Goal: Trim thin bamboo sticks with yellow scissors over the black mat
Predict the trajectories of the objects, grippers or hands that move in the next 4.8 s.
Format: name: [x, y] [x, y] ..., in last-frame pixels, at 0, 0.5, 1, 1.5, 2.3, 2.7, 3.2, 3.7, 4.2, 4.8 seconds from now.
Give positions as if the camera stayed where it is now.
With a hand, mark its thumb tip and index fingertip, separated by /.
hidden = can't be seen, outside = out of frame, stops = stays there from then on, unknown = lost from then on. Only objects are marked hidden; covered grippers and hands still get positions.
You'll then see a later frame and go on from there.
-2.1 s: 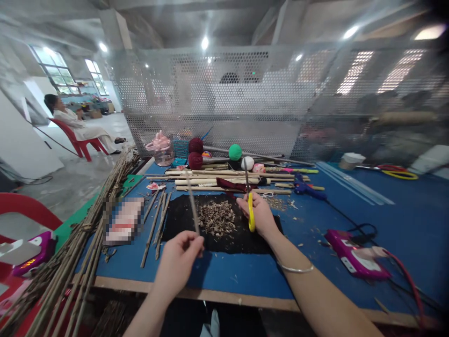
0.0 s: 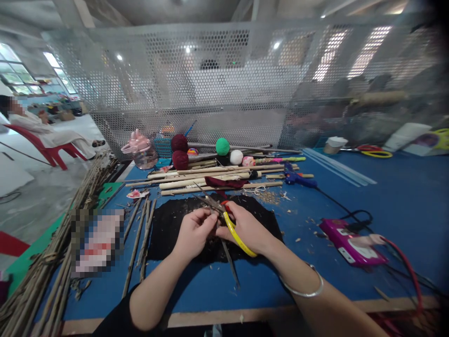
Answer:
right hand: [217, 231]/[221, 214] [215, 231]/[229, 222] [216, 234]/[221, 215] [215, 234]/[226, 223] [219, 230]/[225, 221] [216, 232]/[225, 224] [220, 229]/[226, 229] [217, 234]/[228, 227] [218, 228]/[227, 232] [218, 230]/[225, 228]

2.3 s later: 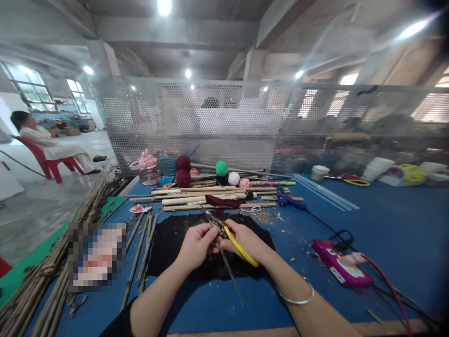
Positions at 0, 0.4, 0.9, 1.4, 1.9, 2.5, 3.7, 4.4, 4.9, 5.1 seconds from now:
yellow and red handled scissors: [229, 233] [226, 233] [229, 232] [229, 234] [229, 232] [227, 233] [227, 235] [230, 229] [248, 215] [252, 213]
thin dark bamboo stick: [224, 256] [224, 258] [223, 258] [223, 257] [224, 259] [225, 260] [222, 259] [219, 251] [234, 231] [239, 228]
left hand: [219, 228]/[221, 237] [218, 227]/[220, 237] [219, 227]/[220, 233] [218, 227]/[220, 235] [219, 227]/[220, 233] [221, 228]/[222, 235] [217, 226]/[218, 233] [217, 221]/[220, 231] [205, 198]/[204, 198] [209, 208]/[210, 208]
right hand: [219, 243]/[224, 235] [216, 245]/[224, 238] [221, 242]/[225, 243] [218, 246]/[227, 241] [218, 240]/[226, 246] [218, 243]/[225, 241] [217, 244]/[224, 241] [217, 240]/[222, 236] [236, 228]/[236, 230] [240, 224]/[239, 225]

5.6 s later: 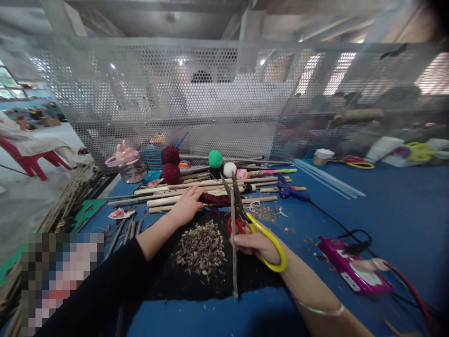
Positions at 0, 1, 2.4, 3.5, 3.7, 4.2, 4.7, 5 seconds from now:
yellow and red handled scissors: [250, 221] [234, 233] [222, 246] [220, 242] [224, 241] [223, 244] [222, 248] [219, 246]
thin dark bamboo stick: [234, 242] [220, 254] [215, 285] [216, 282] [217, 280] [217, 283] [216, 284] [218, 287]
left hand: [202, 209]/[202, 210] [198, 231]/[201, 225] [208, 244]/[211, 244] [209, 244]/[213, 244] [207, 243]/[211, 243] [211, 242]/[213, 247] [209, 242]/[213, 246] [211, 244]/[212, 253]
right hand: [235, 238]/[237, 236] [218, 252]/[227, 251] [208, 262]/[213, 235] [209, 260]/[219, 246] [210, 254]/[219, 253] [210, 265]/[218, 246] [208, 264]/[212, 254] [203, 267]/[212, 247]

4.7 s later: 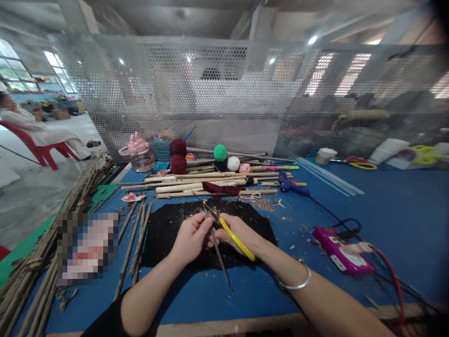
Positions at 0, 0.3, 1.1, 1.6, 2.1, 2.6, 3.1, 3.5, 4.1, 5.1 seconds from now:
right hand: [213, 235]/[215, 231] [208, 239]/[215, 225] [214, 239]/[218, 228] [210, 238]/[218, 226] [210, 237]/[220, 232] [213, 241]/[219, 228] [214, 238]/[222, 228] [214, 238]/[225, 233] [220, 232]/[233, 234] [220, 239]/[227, 233]

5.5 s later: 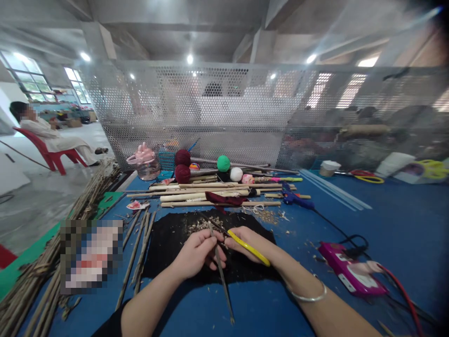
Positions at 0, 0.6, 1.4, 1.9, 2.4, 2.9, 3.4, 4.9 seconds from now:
thin dark bamboo stick: [221, 271] [222, 269] [219, 263] [220, 265] [219, 269] [220, 269] [219, 268] [216, 251]
left hand: [218, 237]/[222, 241] [218, 235]/[221, 239] [219, 235]/[218, 238] [220, 237]/[219, 247] [217, 236]/[220, 244] [218, 236]/[221, 241] [217, 234]/[219, 239] [208, 224]/[210, 228]
right hand: [224, 245]/[237, 248] [218, 255]/[224, 243] [218, 250]/[226, 242] [214, 253]/[224, 242] [219, 243]/[228, 245] [217, 254]/[225, 243] [216, 249]/[224, 248] [218, 246]/[223, 237]

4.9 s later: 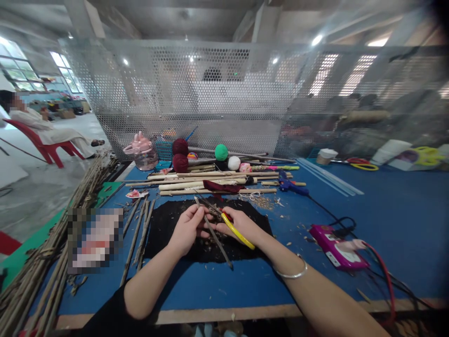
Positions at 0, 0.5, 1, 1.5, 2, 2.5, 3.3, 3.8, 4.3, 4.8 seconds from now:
yellow and red handled scissors: [226, 220] [223, 222] [222, 223] [222, 223] [222, 225] [224, 224] [231, 241] [229, 245] [228, 245] [229, 241]
thin dark bamboo stick: [213, 233] [216, 240] [217, 241] [222, 241] [222, 239] [221, 241] [223, 270] [222, 272] [222, 270] [222, 268]
left hand: [205, 208]/[208, 212] [213, 213]/[215, 219] [213, 214]/[215, 219] [217, 216]/[220, 224] [215, 217]/[219, 220] [215, 216]/[215, 224] [217, 242]/[212, 243] [216, 244]/[215, 244] [216, 242]/[217, 242] [215, 242]/[213, 239]
right hand: [215, 229]/[220, 221] [213, 234]/[217, 219] [211, 237]/[216, 216] [211, 237]/[217, 216] [212, 240]/[220, 218] [213, 235]/[224, 225] [217, 249]/[234, 248] [217, 261]/[226, 242] [215, 256]/[231, 248] [218, 252]/[235, 248]

